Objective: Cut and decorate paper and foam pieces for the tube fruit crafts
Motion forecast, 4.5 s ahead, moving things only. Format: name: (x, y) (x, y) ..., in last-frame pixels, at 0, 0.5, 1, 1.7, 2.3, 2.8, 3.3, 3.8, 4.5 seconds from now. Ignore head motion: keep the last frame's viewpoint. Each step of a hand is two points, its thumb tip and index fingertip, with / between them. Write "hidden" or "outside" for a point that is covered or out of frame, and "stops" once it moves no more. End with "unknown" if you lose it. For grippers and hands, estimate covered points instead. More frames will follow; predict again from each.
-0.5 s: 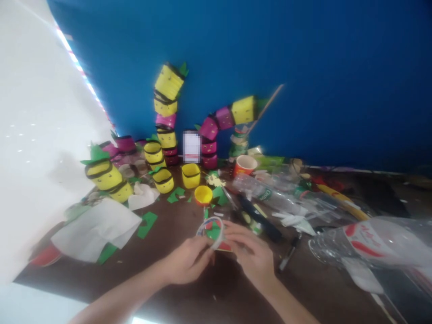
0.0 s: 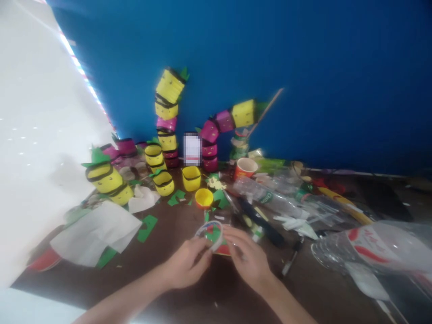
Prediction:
white tape roll: (209, 237) (209, 236) (208, 235) (204, 236) (177, 222) (179, 226) stops
left hand: (209, 251)/(211, 259) (207, 249)/(214, 252) (206, 247)/(213, 249) (207, 249)/(211, 253) (192, 231)/(193, 227) (214, 235)/(219, 218) (205, 226)/(208, 219) (213, 236)/(208, 219) (218, 244)/(215, 227)
right hand: (231, 243)/(221, 238) (230, 241)/(225, 240) (230, 241)/(224, 236) (225, 245)/(221, 249) (220, 241)/(222, 213) (225, 236)/(223, 217) (228, 237)/(218, 222) (228, 240)/(227, 242) (223, 243)/(221, 247)

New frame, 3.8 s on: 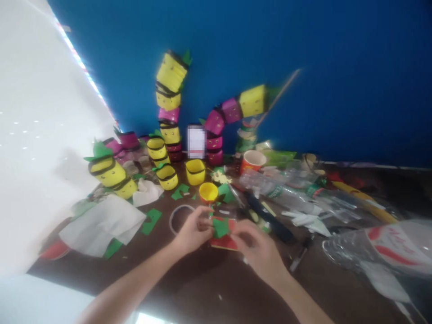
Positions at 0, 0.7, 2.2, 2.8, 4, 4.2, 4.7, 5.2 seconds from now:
green leaf cutout: (221, 227) (222, 231) (217, 222) (223, 228) (225, 231) (225, 231) (225, 232) (227, 235)
left hand: (218, 231)/(213, 214) (223, 239)/(220, 221) (219, 223)/(205, 217) (224, 229)/(210, 221) (226, 237)/(218, 229) (227, 237)/(218, 231) (223, 233)/(214, 227) (227, 239)/(220, 229)
right hand: (233, 235)/(233, 237) (228, 238)/(226, 241) (232, 226)/(223, 225) (226, 230)/(223, 229) (234, 236)/(226, 233) (234, 236)/(227, 235) (236, 232)/(233, 231) (230, 233)/(233, 233)

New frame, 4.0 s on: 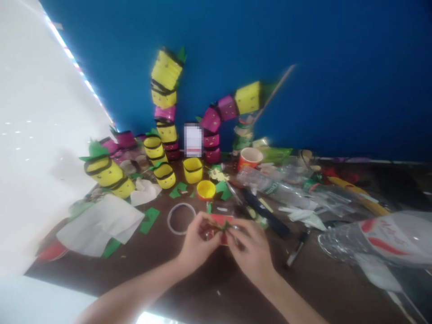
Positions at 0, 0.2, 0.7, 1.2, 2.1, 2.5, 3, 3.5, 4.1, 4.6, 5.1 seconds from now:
green leaf cutout: (222, 228) (222, 228) (223, 228) (224, 231) (216, 218) (219, 223) (222, 227) (220, 226) (222, 226) (222, 226) (226, 222)
yellow tube cup with black trim: (193, 170) (193, 170) (193, 170) (193, 170) (193, 170) (193, 170) (193, 170) (193, 170) (194, 168) (193, 167) (207, 167)
left hand: (224, 233)/(216, 227) (224, 233)/(216, 228) (221, 230)/(212, 224) (225, 235)/(218, 226) (214, 222)/(208, 217) (215, 225)/(212, 215) (214, 230)/(221, 222) (192, 188)/(183, 171) (201, 174)/(180, 152) (202, 170)/(180, 151) (202, 168)/(179, 145)
right hand: (232, 233)/(224, 230) (232, 232)/(225, 231) (234, 228)/(230, 228) (228, 230)/(231, 229) (237, 222)/(236, 222) (233, 225)/(231, 214) (231, 226)/(227, 225) (232, 228)/(228, 227) (235, 230)/(229, 229) (235, 229)/(230, 228) (239, 225)/(235, 222)

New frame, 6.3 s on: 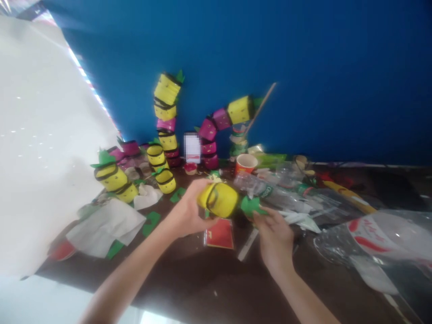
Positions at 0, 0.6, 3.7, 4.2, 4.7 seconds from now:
green leaf cutout: (251, 206) (252, 205) (238, 201) (214, 203) (209, 201)
yellow tube cup with black trim: (219, 200) (224, 209) hidden (207, 222) (205, 221)
left hand: (220, 217)/(211, 179) (222, 232)/(238, 210) unknown
right hand: (254, 212)/(260, 208) (253, 213)/(259, 209) (244, 207)/(249, 204) (227, 207)/(221, 201) (222, 207)/(217, 202)

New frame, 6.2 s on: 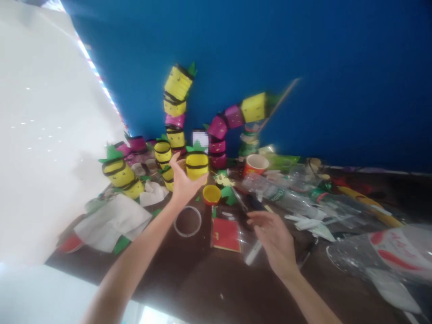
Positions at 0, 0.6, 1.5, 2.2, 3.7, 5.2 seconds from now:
green leaf cutout: (196, 148) (198, 161) stops
yellow tube cup with black trim: (197, 166) (199, 174) stops
pale yellow paper piece: hidden (272, 213) (272, 213) (272, 213) (271, 215) (225, 227)
black-capped marker pen: (308, 255) (308, 255) (308, 255) (308, 255) (308, 255) (293, 266)
left hand: (206, 176)/(180, 154) (206, 181)/(188, 163) (209, 185)/(199, 165) (192, 201)/(195, 206) (218, 252)/(216, 238) (213, 238)/(213, 237)
right hand: (257, 225)/(255, 216) (253, 235)/(249, 226) (253, 234)/(247, 229) (248, 233)/(256, 246) (273, 218)/(275, 219) (298, 246)/(300, 248)

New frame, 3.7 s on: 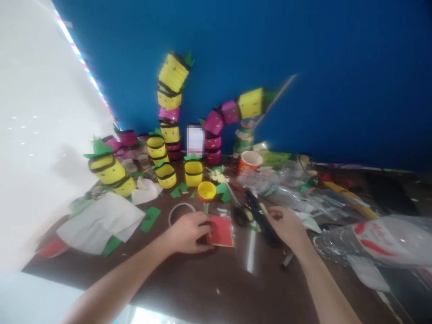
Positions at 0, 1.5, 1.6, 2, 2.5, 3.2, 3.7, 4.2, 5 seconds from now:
pale yellow paper piece: (265, 209) (221, 223) (221, 222) (221, 223) (220, 225) (218, 228) (225, 230) (224, 230) (222, 226)
black-capped marker pen: (288, 259) (285, 257) (284, 256) (288, 257) (286, 251) (281, 239) (264, 234) (236, 238) (239, 225)
left hand: (214, 248)/(212, 233) (209, 234)/(209, 232) (209, 236)/(209, 234) (212, 234)/(211, 232) (216, 248)/(214, 239) (206, 230)/(208, 217) (215, 255)/(221, 241) (211, 261)/(220, 248) (209, 255)/(211, 242)
right hand: (266, 212)/(267, 213) (289, 238)/(290, 239) (290, 240)/(288, 239) (290, 246)/(284, 246) unknown

